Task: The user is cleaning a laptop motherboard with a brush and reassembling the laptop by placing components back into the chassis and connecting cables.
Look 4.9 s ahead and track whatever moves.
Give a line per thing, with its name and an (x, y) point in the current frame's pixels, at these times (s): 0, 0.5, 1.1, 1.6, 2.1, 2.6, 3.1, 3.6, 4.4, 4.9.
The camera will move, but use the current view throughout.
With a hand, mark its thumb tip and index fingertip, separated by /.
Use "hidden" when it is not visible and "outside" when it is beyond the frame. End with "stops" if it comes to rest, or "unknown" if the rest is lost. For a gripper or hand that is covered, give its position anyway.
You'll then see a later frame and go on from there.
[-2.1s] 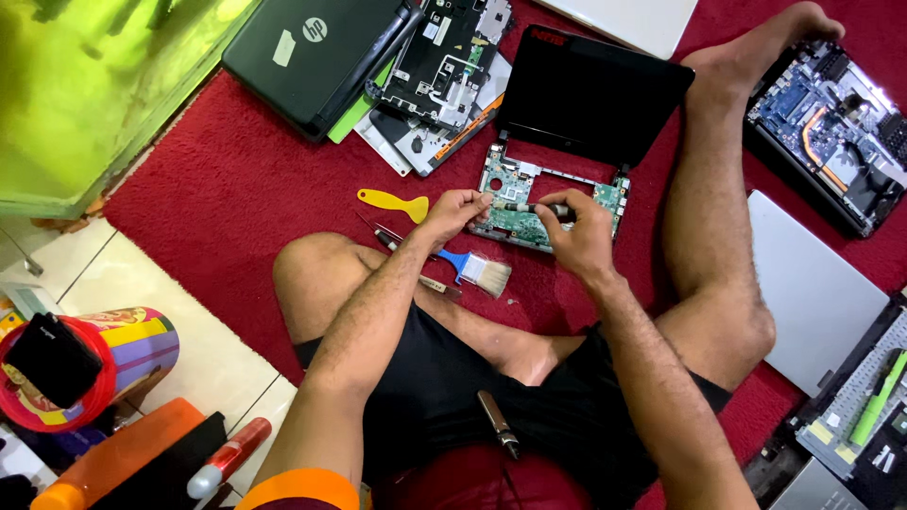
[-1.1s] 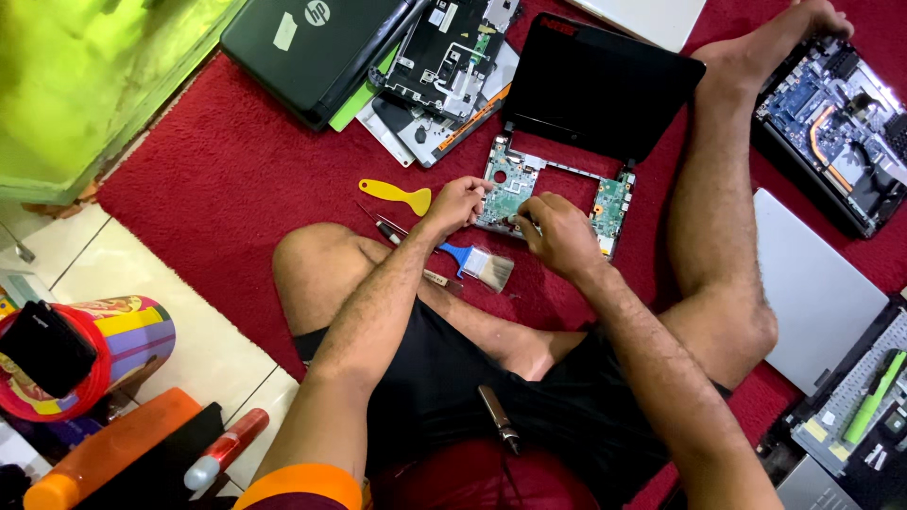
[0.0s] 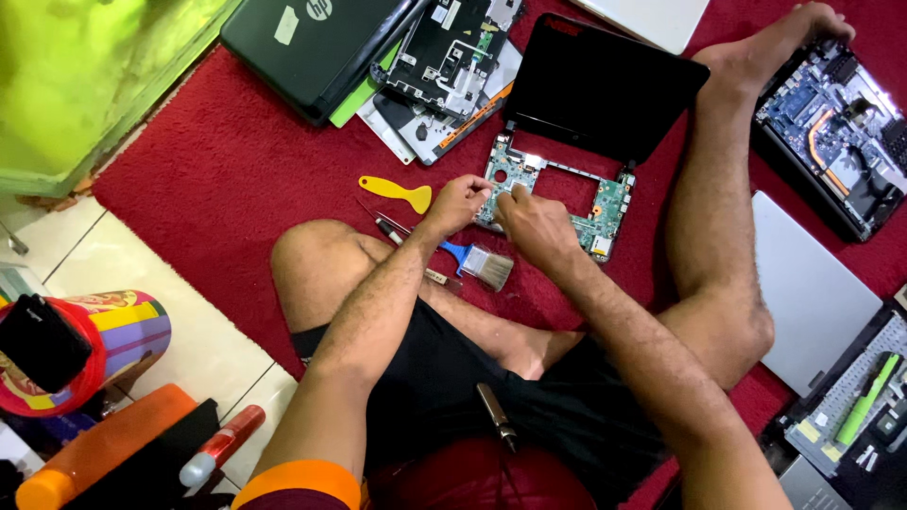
small black netbook: (577, 142) (578, 143) (582, 147) (597, 149) (617, 150) (620, 145) (639, 143) (637, 144) (610, 141) (603, 143)
black and white screwdriver: (517, 194) (514, 195) hidden hidden hidden (538, 201) (615, 203) stops
black palm rest cover with silver plate: (449, 50) (449, 50) (449, 50) (449, 50) (449, 50) (449, 50) (449, 50) (449, 50) (456, 29) (461, 33)
left hand: (488, 194)/(492, 184) (484, 216)/(476, 181) (484, 215)/(477, 180) (484, 217)/(481, 180) (480, 216)/(479, 181) (487, 215)/(481, 180) (493, 217)/(492, 177) (569, 202)/(570, 172) (419, 85)/(424, 99) (426, 66)/(428, 75)
right hand: (501, 213)/(507, 215) (501, 215)/(498, 210) (499, 214)/(492, 202) (506, 219)/(494, 210) (505, 223)/(489, 203) (533, 216)/(538, 194) (603, 214)/(631, 201) (607, 211)/(630, 196) (601, 209)/(623, 192) (600, 210)/(620, 196)

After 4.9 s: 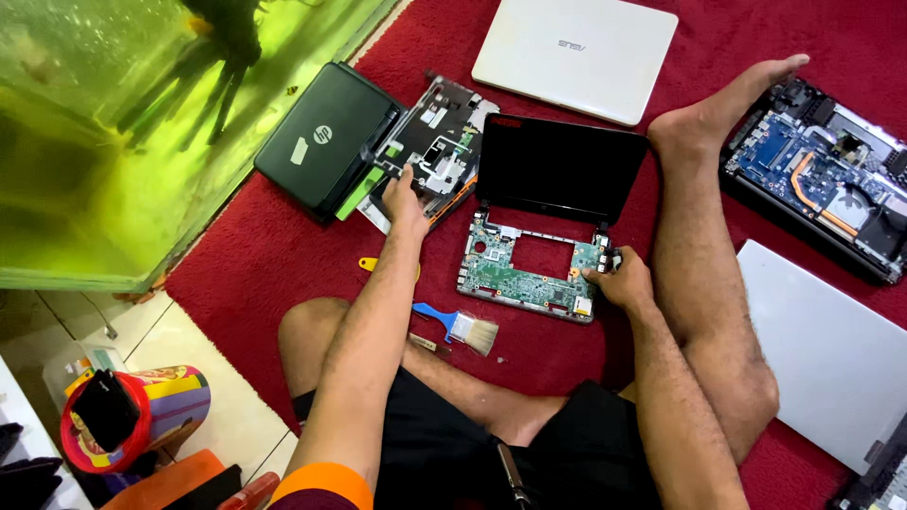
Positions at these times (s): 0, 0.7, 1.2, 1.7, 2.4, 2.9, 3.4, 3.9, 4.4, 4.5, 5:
small black netbook: (547, 215) (564, 222) (564, 222) (550, 218) (546, 214) (547, 215) (552, 212) (552, 213) (548, 215) (550, 217) (538, 229)
black and white screwdriver: (615, 261) (554, 287) (530, 360) stops
black palm rest cover with silver plate: (437, 137) (501, 187) (556, 205) (544, 258) (537, 265) (531, 265) (533, 266) (534, 265) (531, 272) (529, 272) (524, 293)
left hand: (406, 168)/(410, 173) (449, 238)/(451, 244) (492, 254)/(487, 240) (456, 245)/(468, 235) (463, 270)/(456, 241) (462, 264)/(454, 243) (465, 268)/(461, 247) (466, 268)/(462, 249) (470, 258)/(469, 234) (467, 246)/(466, 233) (457, 227)/(462, 223)
right hand: (584, 273)/(605, 258) (545, 298)/(554, 276) (541, 276)/(550, 256) (548, 292)/(530, 272) (541, 303)/(520, 286) (529, 309)/(516, 286) (529, 317)/(520, 284) (523, 314)/(519, 280) (606, 241)/(609, 233) (606, 242)/(608, 236) (610, 254)/(615, 243)

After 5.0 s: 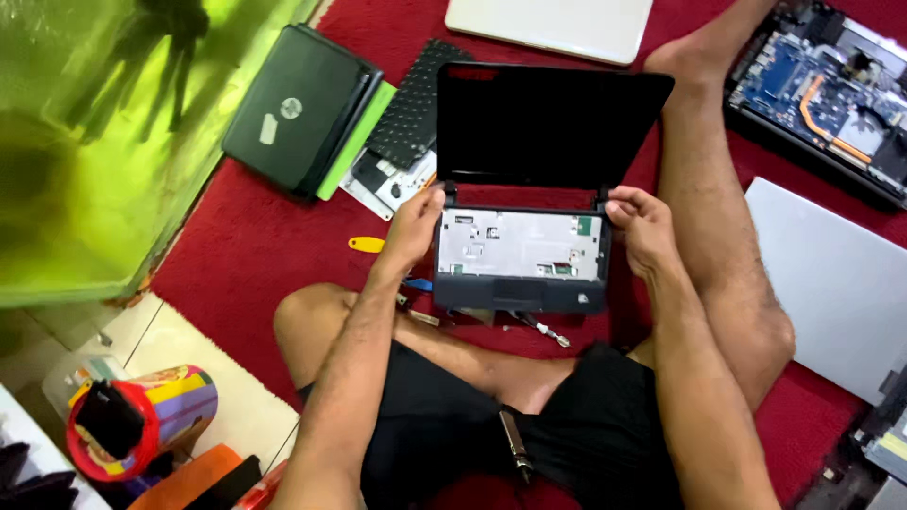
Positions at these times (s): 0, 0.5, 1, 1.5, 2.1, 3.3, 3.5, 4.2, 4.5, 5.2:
small black netbook: (529, 187) (516, 221) (535, 217) (536, 218) (535, 225) (546, 198) (547, 195) (550, 222) (545, 212) (544, 215)
black palm rest cover with silver plate: (520, 256) (513, 285) (529, 268) (532, 260) (534, 260) hidden hidden hidden hidden hidden
left hand: (442, 194)/(448, 188) (436, 219)/(431, 207) (453, 237)/(444, 203) (462, 261)/(463, 220) (475, 287)/(474, 275) (486, 185)/(480, 173) (470, 175)/(474, 166) (464, 244)/(467, 240) (467, 233)/(466, 228) (480, 233)/(477, 223)
right hand: (607, 207)/(611, 193) (590, 228)/(596, 210) (604, 222)/(607, 215) (595, 236)/(609, 224) (553, 293)/(540, 295) (629, 197)/(634, 181) (636, 184)/(651, 155) (631, 244)/(629, 247) (620, 224)/(617, 224) (619, 225)/(626, 222)

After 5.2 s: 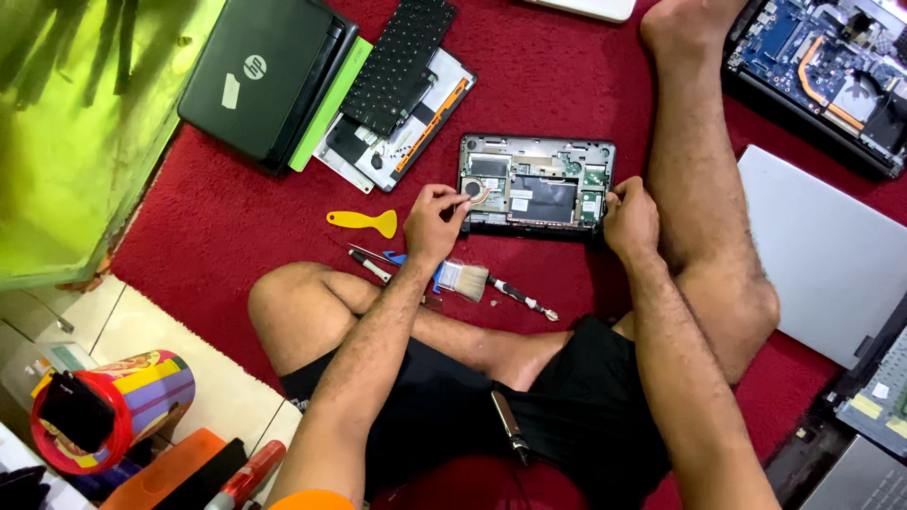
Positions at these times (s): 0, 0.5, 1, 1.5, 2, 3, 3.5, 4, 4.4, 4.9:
small black netbook: (536, 186) (537, 188) (537, 188) (537, 188) (537, 188) (539, 186) (514, 201) (515, 207) (514, 202) (505, 196)
left hand: (469, 205)/(466, 195) (464, 204)/(470, 197) (465, 209)/(466, 200) (465, 209)/(466, 204) (463, 214)/(468, 204) (479, 217)/(476, 183) (453, 233)/(448, 192) (469, 227)/(439, 178) (497, 253)/(459, 196) (371, 177)/(368, 170)
right hand: (612, 195)/(619, 192) (480, 202)/(480, 192) (474, 199)/(479, 199) (475, 198)/(485, 198) (486, 206)/(486, 206) (586, 221)/(610, 187) (568, 238)/(590, 202) (564, 224)/(599, 185) (531, 246)/(582, 186) (531, 235)/(584, 159)

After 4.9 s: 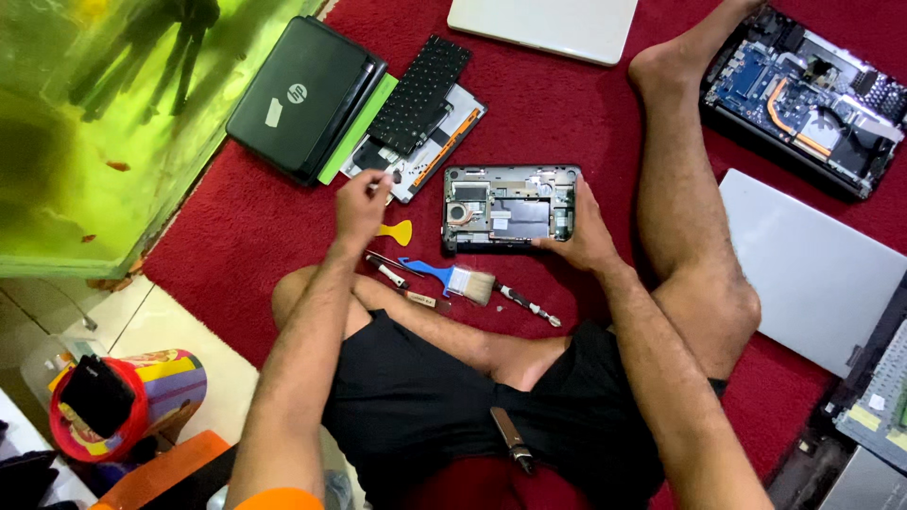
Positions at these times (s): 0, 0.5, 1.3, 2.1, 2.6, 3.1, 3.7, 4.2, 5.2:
small white ribbon cable: hidden hidden (396, 174) (381, 174) (387, 178) (465, 165) (522, 170) (529, 172) (528, 174)
left hand: (393, 182)/(391, 176) (398, 193)/(394, 205) (400, 188)/(395, 202) (390, 176)/(382, 170) (399, 179)/(390, 177) (469, 168)/(462, 162) (521, 175)/(521, 175) (529, 169)/(526, 168) (522, 168)/(524, 160)
right hand: (535, 239)/(582, 172) (583, 213)/(589, 204) (584, 215)/(587, 203) (584, 218)/(589, 206) (584, 217)/(588, 206) (548, 177)/(544, 161) (527, 167)/(528, 159) (534, 175)/(533, 166) (540, 185)/(541, 182)

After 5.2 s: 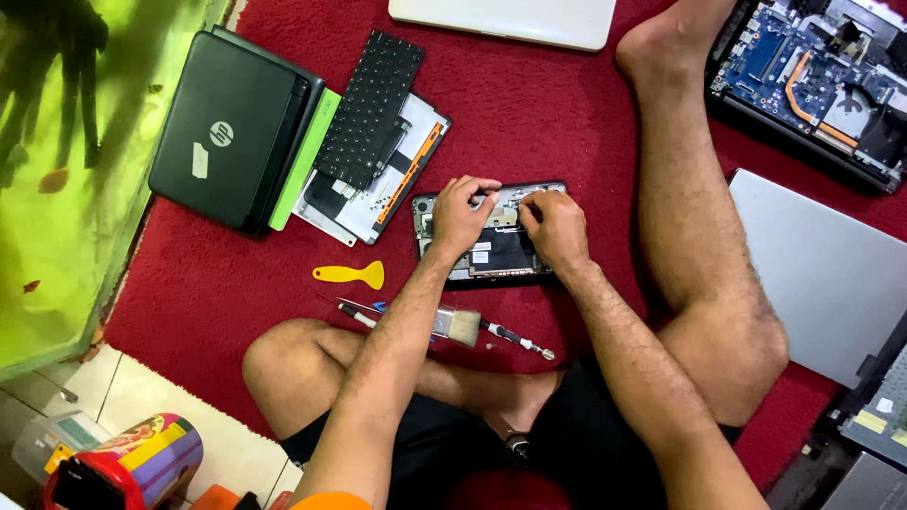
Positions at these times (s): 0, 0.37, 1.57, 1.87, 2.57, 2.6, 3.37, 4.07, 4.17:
small white ribbon cable: (507, 200) (509, 199) (518, 201) (518, 201) (518, 199) (519, 199) (520, 200) (524, 211) (523, 211)
left hand: (499, 196)/(500, 186) (499, 197)/(501, 185) (510, 205)/(513, 203) (509, 205)/(512, 202) (509, 204)/(512, 201) (509, 204)/(512, 202) (508, 207)/(517, 195) (522, 211)/(520, 205) (523, 211)/(519, 205)

